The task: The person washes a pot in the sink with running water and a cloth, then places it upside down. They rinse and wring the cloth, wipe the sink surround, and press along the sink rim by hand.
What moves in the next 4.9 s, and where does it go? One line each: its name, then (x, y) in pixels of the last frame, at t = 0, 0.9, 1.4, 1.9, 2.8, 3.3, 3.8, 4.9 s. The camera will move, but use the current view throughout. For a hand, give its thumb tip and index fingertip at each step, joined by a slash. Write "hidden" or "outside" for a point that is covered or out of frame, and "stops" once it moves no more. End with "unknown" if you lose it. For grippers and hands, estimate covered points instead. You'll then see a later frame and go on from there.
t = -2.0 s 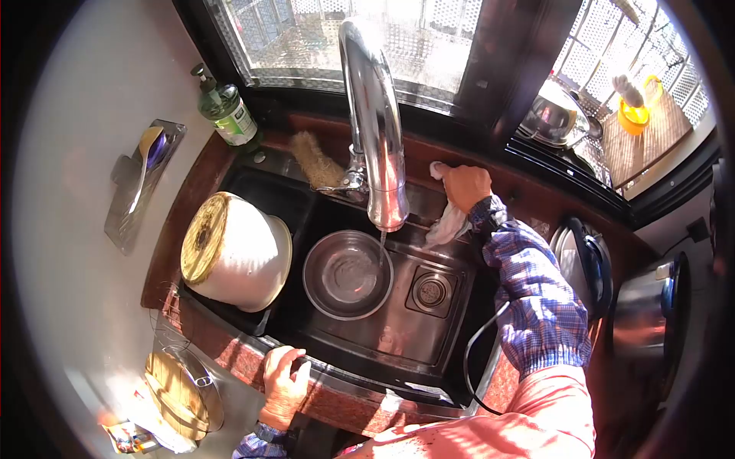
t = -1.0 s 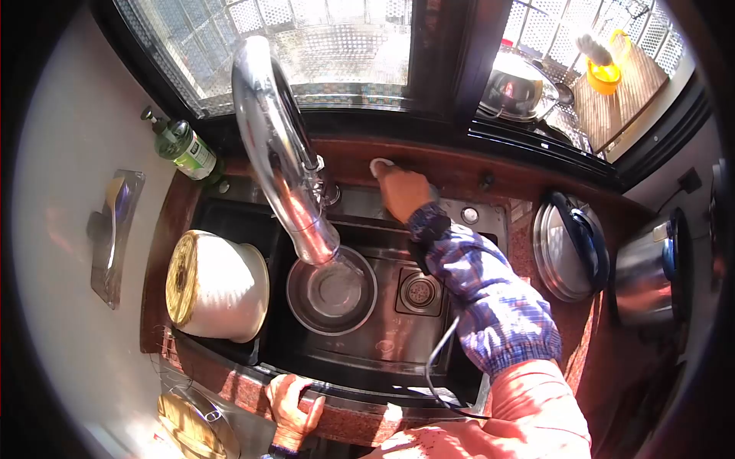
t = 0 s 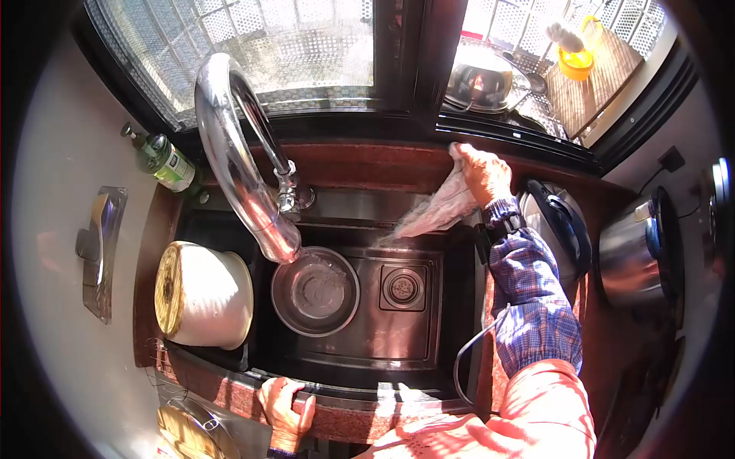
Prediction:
white cleaning cloth: (442, 204) (408, 177) (433, 153) (416, 123) (382, 179) (352, 115) (344, 139) (433, 48)
right hand: (464, 159)/(455, 146) (377, 158)/(409, 135) (434, 175)/(435, 150) (420, 150)/(421, 121) (395, 155)/(388, 144) (350, 129)/(341, 113) (361, 135)/(350, 116) (429, 86)/(428, 46)

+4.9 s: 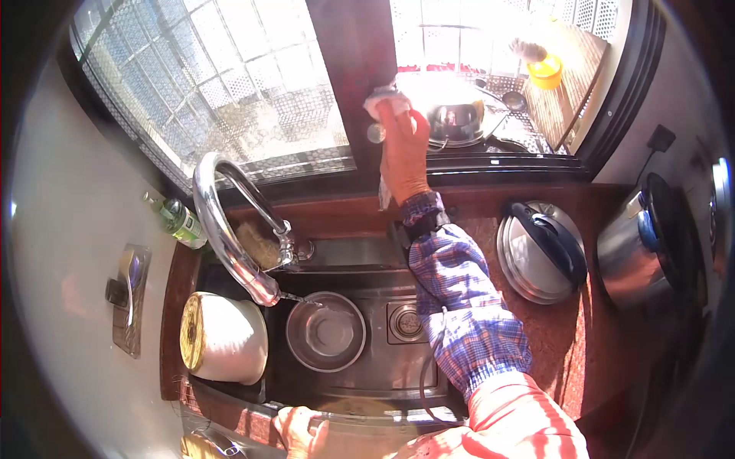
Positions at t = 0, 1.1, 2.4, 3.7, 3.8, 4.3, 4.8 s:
white cleaning cloth: (385, 106) (385, 249) (385, 249) (385, 249) (385, 249) (385, 249) (366, 235)
steel pressure cooker lid with dark blue handle: (541, 251) (541, 251) (535, 249) (569, 355) (578, 357) (593, 346) (593, 346)
right hand: (390, 140)/(378, 106) (449, 216)/(457, 203) (550, 207)/(551, 196) (592, 356)/(602, 341) (601, 358)/(610, 344) (615, 336)/(622, 319) (362, 259)/(363, 240)

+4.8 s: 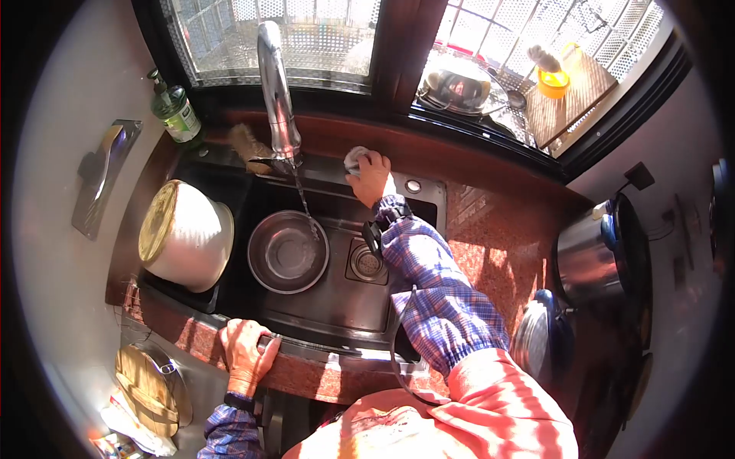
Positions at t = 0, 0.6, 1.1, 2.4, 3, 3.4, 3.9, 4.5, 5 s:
white cleaning cloth: (357, 160) (318, 150) (311, 154) (399, 156) (399, 156) (399, 156) (381, 169) (332, 140) (509, 184)
right hand: (349, 179)/(355, 162) (340, 160)/(323, 148) (318, 169)/(312, 160) (324, 156)/(327, 144) (338, 156)/(340, 142) (338, 147)/(327, 137) (394, 160)/(394, 140) (351, 158)/(342, 146) (507, 203)/(509, 188)

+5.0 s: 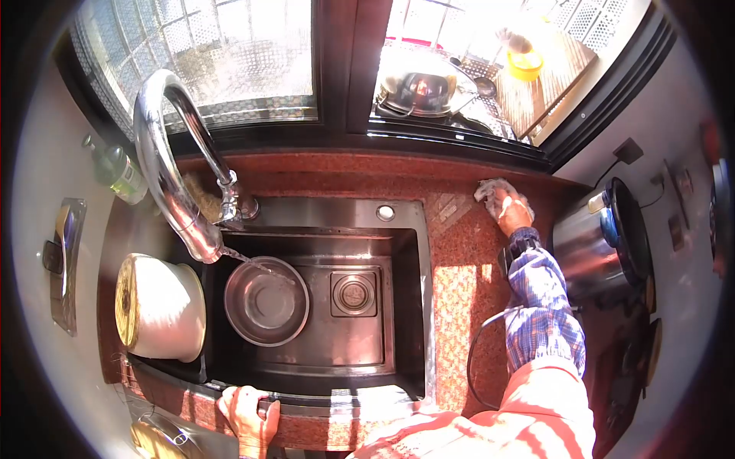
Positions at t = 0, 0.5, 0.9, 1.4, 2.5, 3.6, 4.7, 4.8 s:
white cleaning cloth: (494, 193) (467, 216) (462, 254) (468, 341) (460, 371) stops
left hand: (281, 407)/(266, 400) (279, 405)/(266, 398) (276, 404)/(265, 397) (273, 405)/(264, 401) (274, 406)/(261, 400) (277, 406)/(261, 400) (346, 234)/(362, 217) (347, 224)/(367, 204)
right hand: (493, 208)/(492, 191) (420, 220)/(425, 213) (429, 282)/(431, 277) (438, 384)/(447, 376) (415, 205)/(429, 196) (294, 323)/(283, 316) (441, 216)/(446, 191) (442, 216)/(446, 191)

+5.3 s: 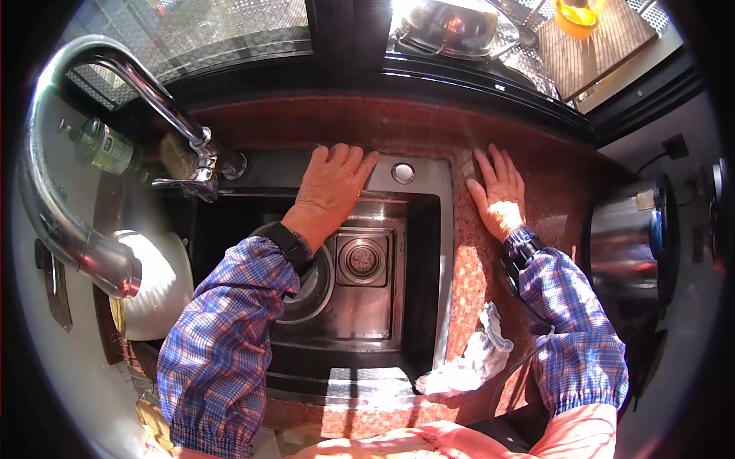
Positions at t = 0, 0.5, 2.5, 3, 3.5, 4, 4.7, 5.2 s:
left hand: (350, 178)/(373, 151) (358, 176)/(381, 152) (440, 183)/(451, 168) (441, 182)/(452, 165) (442, 189)/(454, 171) (441, 185)/(451, 164) (443, 184)/(447, 165) (448, 190)/(443, 168)

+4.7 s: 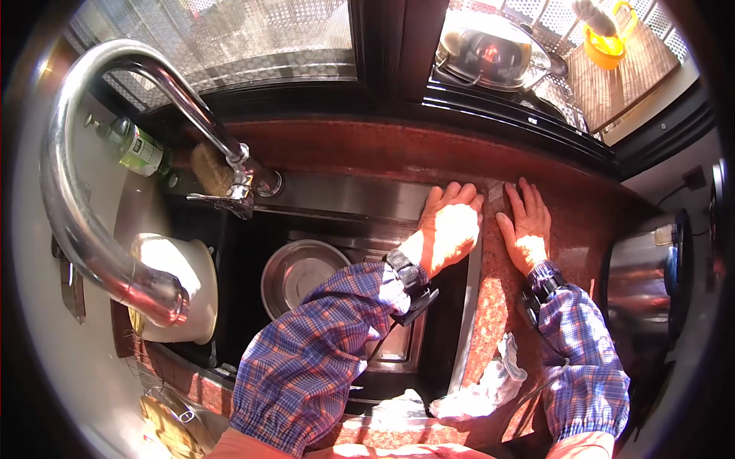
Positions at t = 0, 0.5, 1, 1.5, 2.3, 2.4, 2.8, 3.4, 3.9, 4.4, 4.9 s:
left hand: (474, 216)/(479, 198) (479, 223)/(475, 201) (477, 230)/(479, 208) (479, 217)/(484, 197) (470, 210)/(482, 199) (470, 210)/(482, 199) (468, 214)/(482, 201) (469, 216)/(482, 204) (469, 212)/(483, 198) (468, 217)/(483, 204) (456, 246)/(476, 233)

